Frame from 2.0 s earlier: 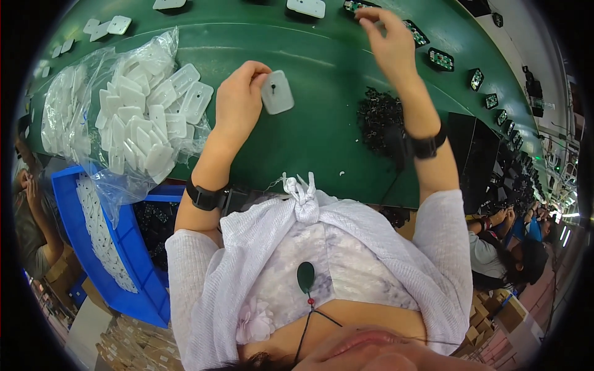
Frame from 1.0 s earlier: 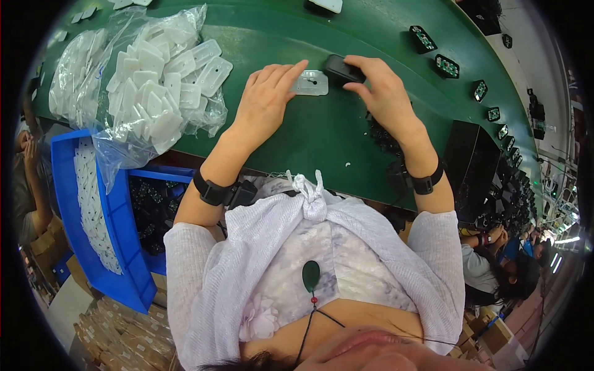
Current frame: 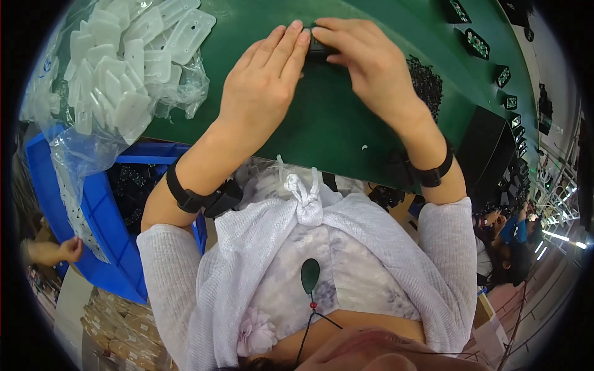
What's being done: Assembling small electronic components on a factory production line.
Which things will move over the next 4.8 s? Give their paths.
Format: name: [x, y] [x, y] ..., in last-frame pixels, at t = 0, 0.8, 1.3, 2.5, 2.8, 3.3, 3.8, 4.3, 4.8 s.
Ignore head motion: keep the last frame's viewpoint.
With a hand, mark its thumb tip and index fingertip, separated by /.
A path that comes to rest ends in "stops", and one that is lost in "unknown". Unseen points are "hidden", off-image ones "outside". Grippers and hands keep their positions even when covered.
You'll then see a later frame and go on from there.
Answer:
white plastic cover: hidden [350, 50] outside outside stops
black housing with circuit board: [318, 45] [342, 17] hidden outside stops
white plastic cover: hidden hidden [191, 24] [234, 6] [382, 23] [405, 44] [395, 65] [408, 51] [418, 54]
left hand: [292, 70]/[306, 34] [320, 67]/[319, 60] [187, 28]/[182, 6] outside [374, 11]/[389, 11] [379, 40]/[410, 43] [392, 53]/[396, 50] [398, 51]/[400, 45] [405, 63]/[402, 59]
right hand: [342, 52]/[322, 30] [351, 55]/[356, 13] outside [399, 70]/[417, 75] [415, 60]/[421, 61] [409, 56]/[398, 60] [412, 62]/[416, 59] [415, 60]/[422, 64] [413, 58]/[420, 66]

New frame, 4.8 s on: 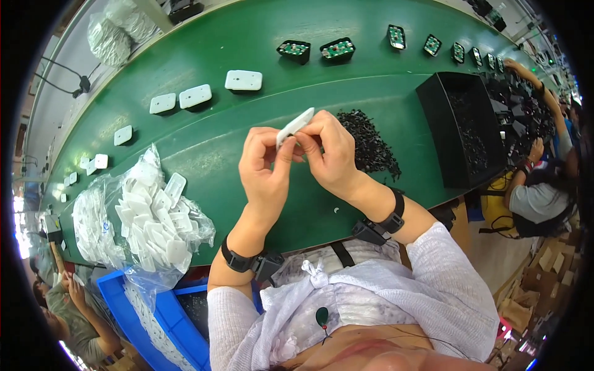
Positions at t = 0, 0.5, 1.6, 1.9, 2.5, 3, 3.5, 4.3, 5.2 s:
white plastic cover: [296, 125] [291, 141] [264, 211] [240, 195] [238, 204] [237, 210] [237, 215] [236, 224] [204, 215]
black housing with circuit board: [294, 51] [294, 51] [294, 51] [294, 51] [268, 87] [264, 151] [245, 202] [236, 199] [209, 185]
small black pin: [291, 135] hidden [267, 188] [241, 183] [248, 191] [257, 185] hidden hidden hidden
left hand: [292, 140]/[288, 140] [287, 140]/[285, 142] [258, 192]/[268, 187] [225, 182]/[233, 173] [258, 193]/[234, 178] [250, 200]/[235, 177] [242, 211]/[244, 187] [251, 196]/[243, 185] [232, 193]/[224, 181]
right hand: [297, 130]/[306, 130] [298, 140]/[311, 130] [276, 191]/[283, 179] [262, 139]/[263, 123] [274, 81]/[268, 67] [284, 151]/[264, 136] [271, 191]/[249, 185] [249, 176]/[236, 166] [243, 154]/[238, 133]

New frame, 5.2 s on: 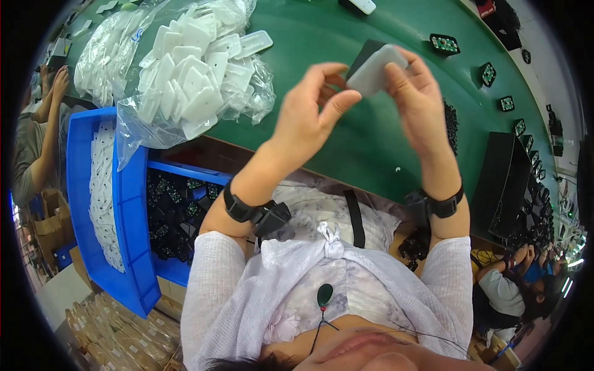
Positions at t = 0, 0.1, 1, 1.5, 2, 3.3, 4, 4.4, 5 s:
white plastic cover: [378, 71] [401, 48] [415, 22] [400, 14] stops
black housing with circuit board: [366, 56] [387, 35] [409, 29] [393, 21] stops
white plastic cover: hidden hidden [225, 44] [307, 53] [377, 109] [383, 139] [382, 115] [378, 118] [380, 110]
small black pin: hidden hidden hidden hidden [432, 93] [383, 119] [374, 123] [373, 117] [372, 109]
left hand: [351, 84]/[339, 70] [306, 59]/[299, 42] [226, 50]/[231, 38] [296, 48]/[289, 45] [362, 105]/[374, 100] [377, 123]/[378, 118] [371, 127]/[374, 119] [367, 127]/[370, 122] [353, 104]/[354, 91]
right hand: [393, 63]/[387, 45] [409, 40]/[403, 23] [430, 43]/[431, 30] [429, 96]/[427, 90] [434, 101]/[437, 98] [389, 131]/[397, 127] [385, 129]/[392, 129] [376, 131]/[389, 123] [380, 118]/[389, 113]

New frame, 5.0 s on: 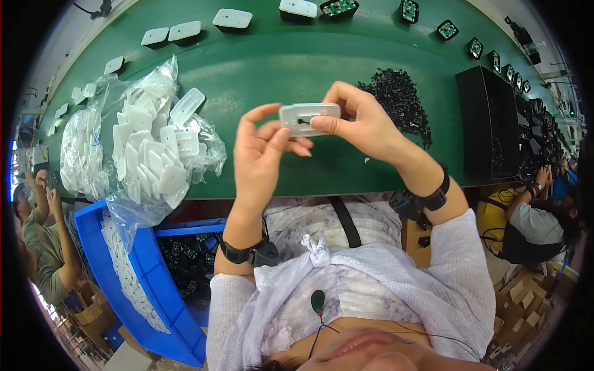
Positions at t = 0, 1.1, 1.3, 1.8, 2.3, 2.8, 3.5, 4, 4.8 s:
white plastic cover: [309, 119] [288, 108] [283, 112] [288, 111] [293, 109] [299, 107] [354, 7] outside outside
black housing with circuit board: [339, 8] [316, 63] [289, 96] [278, 113] [284, 110] [287, 87] [327, 34] [349, 9] [349, 9]
small black pin: [303, 121] [289, 106] hidden hidden hidden hidden hidden hidden hidden
left hand: [283, 126]/[280, 111] [279, 122]/[276, 95] [260, 124]/[255, 94] [258, 132]/[271, 103] [274, 133]/[275, 101] [292, 111]/[291, 104] [267, 130]/[269, 116] unknown
right hand: [312, 127]/[321, 115] [332, 71]/[320, 49] [316, 97]/[296, 78] [304, 113]/[281, 102] [309, 105]/[283, 97] [302, 104]/[298, 75] [353, 6]/outside outside [422, 109]/[429, 97]

